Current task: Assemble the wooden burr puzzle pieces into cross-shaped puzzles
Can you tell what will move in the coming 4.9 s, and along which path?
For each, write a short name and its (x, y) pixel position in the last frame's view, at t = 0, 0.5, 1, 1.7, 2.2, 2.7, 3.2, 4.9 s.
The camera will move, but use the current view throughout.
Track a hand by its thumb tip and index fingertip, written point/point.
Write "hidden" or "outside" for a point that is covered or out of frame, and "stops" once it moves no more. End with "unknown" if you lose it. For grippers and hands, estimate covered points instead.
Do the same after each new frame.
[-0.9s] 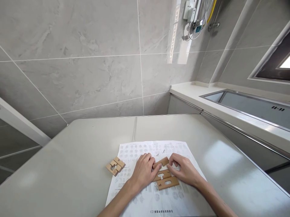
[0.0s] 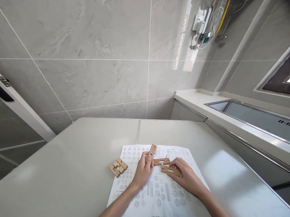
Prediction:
flat wooden slotted plank: (152, 152) (162, 162) (165, 164) (165, 165) (165, 165) (166, 165) (165, 167) (164, 167)
flat wooden plank marked 3: (171, 171) (174, 162) (172, 160) (172, 160) (172, 160) (171, 160) (170, 161) (167, 167)
left hand: (152, 153)/(154, 159) (164, 164)/(165, 167) (167, 168)/(167, 172) (167, 166)/(167, 174) (166, 166)/(167, 174) (167, 167)/(167, 175) (167, 167)/(165, 176) (167, 166)/(164, 178)
right hand: (170, 172)/(172, 170) (172, 164)/(172, 167) (172, 164)/(166, 158) (172, 164)/(165, 151) (172, 166)/(165, 152) (171, 167)/(165, 153) (171, 170)/(164, 155) (169, 172)/(160, 160)

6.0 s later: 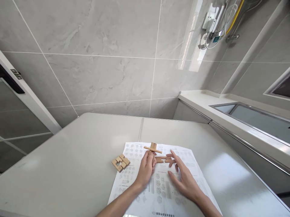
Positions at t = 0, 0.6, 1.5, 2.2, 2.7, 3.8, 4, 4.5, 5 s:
flat wooden slotted plank: (153, 149) (157, 151) (159, 154) (162, 156) (163, 157) (165, 160) (166, 163) (169, 167) (170, 166)
flat wooden plank marked 3: (153, 149) (158, 152) (159, 153) (162, 155) (163, 155) (164, 159) (166, 160) (168, 166) (169, 168)
flat wooden plank with T-shaped notch: (164, 160) (164, 160) (178, 162) (180, 154) (179, 151) (172, 159) (171, 159) (166, 164) (166, 166)
left hand: (153, 151)/(155, 159) (158, 153)/(158, 162) (161, 155)/(164, 159) (163, 161)/(164, 164) (164, 160)/(163, 166) (166, 164)/(166, 169) (167, 164)/(166, 171) (173, 178)/(164, 184) (171, 176)/(169, 186)
right hand: (171, 170)/(172, 150) (170, 167)/(166, 157) (179, 156)/(175, 158) (181, 153)/(179, 158) (182, 154)/(178, 156) (177, 161)/(169, 155) (176, 162)/(170, 156) (172, 168)/(169, 174) (173, 172)/(172, 178)

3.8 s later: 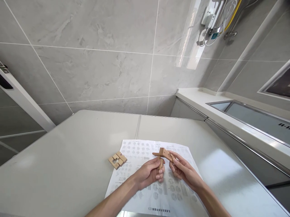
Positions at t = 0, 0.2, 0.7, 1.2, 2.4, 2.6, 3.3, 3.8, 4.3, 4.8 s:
flat wooden slotted plank: (161, 157) (162, 159) (165, 164) (166, 163) (188, 146) stops
flat wooden plank marked 3: (161, 156) (162, 157) (165, 163) (165, 164) (188, 146) (188, 146) (191, 147) stops
flat wooden plank with T-shaped notch: (168, 156) (167, 156) (162, 161) (162, 162) (188, 145) (188, 146) (190, 148) stops
notched wooden block marked 1: (113, 163) (113, 163) (113, 163) (113, 163) (113, 163) (113, 163) (113, 163) (114, 162) (115, 162) (150, 156)
notched wooden block marked 2: (118, 160) (118, 160) (118, 160) (118, 160) (118, 160) (118, 160) (118, 160) (118, 160) (118, 158) (154, 157)
notched light wooden block: (122, 157) (122, 157) (122, 157) (122, 157) (122, 157) (122, 157) (122, 157) (122, 157) (121, 155) (157, 155)
left hand: (162, 160)/(162, 166) (163, 161)/(163, 168) (169, 174)/(160, 181) (167, 173)/(165, 182) (167, 168)/(162, 171) (167, 168)/(162, 171) (166, 166)/(160, 168) (127, 159)/(122, 149) (123, 160)/(117, 149) (161, 166)/(159, 149)
right hand: (173, 158)/(165, 152) (172, 158)/(166, 153) (168, 164)/(166, 170) (169, 168)/(168, 174) (188, 152)/(193, 151) (189, 151)/(193, 151) (175, 154)/(177, 160) (170, 156)/(171, 163) (170, 156)/(171, 164) (167, 151)/(168, 157)

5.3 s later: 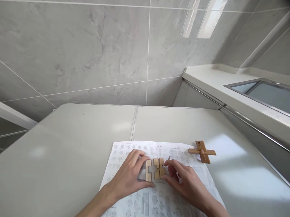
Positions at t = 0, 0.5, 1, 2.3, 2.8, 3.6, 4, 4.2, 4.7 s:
notched wooden block marked 1: (148, 171) (147, 167) (147, 167) (160, 185) (158, 185) (152, 170) (158, 182) (157, 181) (156, 179)
notched light wooden block: (162, 168) (161, 168) (164, 167) (161, 174) (170, 169) (164, 177) (164, 179) (160, 176) (161, 177)
left hand: (157, 189)/(154, 164) (153, 183)/(150, 157) (152, 181)/(149, 157) (161, 198)/(157, 160) (156, 175)/(158, 206) (158, 180)/(156, 160) (168, 202)/(164, 170) (167, 203)/(162, 170) (166, 197)/(161, 168)
right hand: (164, 176)/(164, 171) (161, 177)/(162, 170) (167, 173)/(164, 169) (162, 203)/(161, 193) (162, 188)/(163, 184) (172, 184)/(162, 177) (174, 187)/(165, 183) (169, 180)/(163, 180) (165, 180)/(163, 182)

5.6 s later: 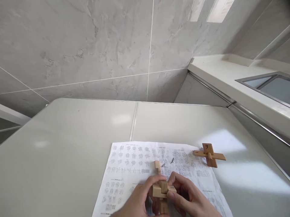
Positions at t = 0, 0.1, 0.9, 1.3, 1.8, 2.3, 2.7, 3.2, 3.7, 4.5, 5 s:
notched wooden block marked 1: (164, 198) (163, 197) (161, 201) (163, 202) (153, 180) (149, 173) (150, 174) (150, 174) (154, 180) (157, 187) (159, 191)
notched wooden block marked 2: (158, 168) (158, 168) (158, 168) (158, 168) (158, 168) (160, 172) (166, 180) (166, 175) (164, 181) (164, 184) (163, 193)
notched light wooden block: (164, 192) (163, 191) (160, 194) (161, 195) (152, 173) (147, 167) (148, 167) (149, 168) (152, 174) (154, 180) (157, 185)
left hand: outside/(165, 179) outside/(166, 179) (162, 189)/(166, 189) (163, 198)/(167, 189) (162, 194)/(153, 166) (157, 185)/(148, 160) (158, 185)/(149, 161) (159, 188)/(150, 162) (160, 194)/(155, 167) (156, 196)/(160, 174) (160, 201)/(166, 178)
right hand: (167, 189)/(171, 195) (167, 187)/(167, 191) (163, 187)/(163, 197) (164, 186)/(169, 199) (169, 178)/(166, 177) (164, 182)/(159, 162) (168, 190)/(163, 169) (168, 179)/(164, 171) (171, 184)/(164, 180) (171, 187)/(163, 184) (167, 200)/(160, 194)

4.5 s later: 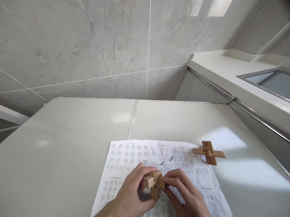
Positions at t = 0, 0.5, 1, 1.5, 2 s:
notched wooden block marked 1: (155, 186) (158, 189) (157, 192) (159, 199) (174, 161)
notched wooden block marked 2: (161, 183) (160, 192) (159, 195) (163, 206) (175, 162)
notched light wooden block: (153, 179) (155, 183) (156, 184) (155, 195) (175, 160)
left hand: (154, 194)/(158, 173) (159, 200)/(164, 177) (162, 216)/(163, 178) (161, 210)/(168, 185) (153, 185)/(155, 162)
right hand: (169, 186)/(161, 183) (165, 198)/(158, 193) (166, 189)/(159, 183) (164, 195)/(166, 206) (180, 167)/(179, 181)

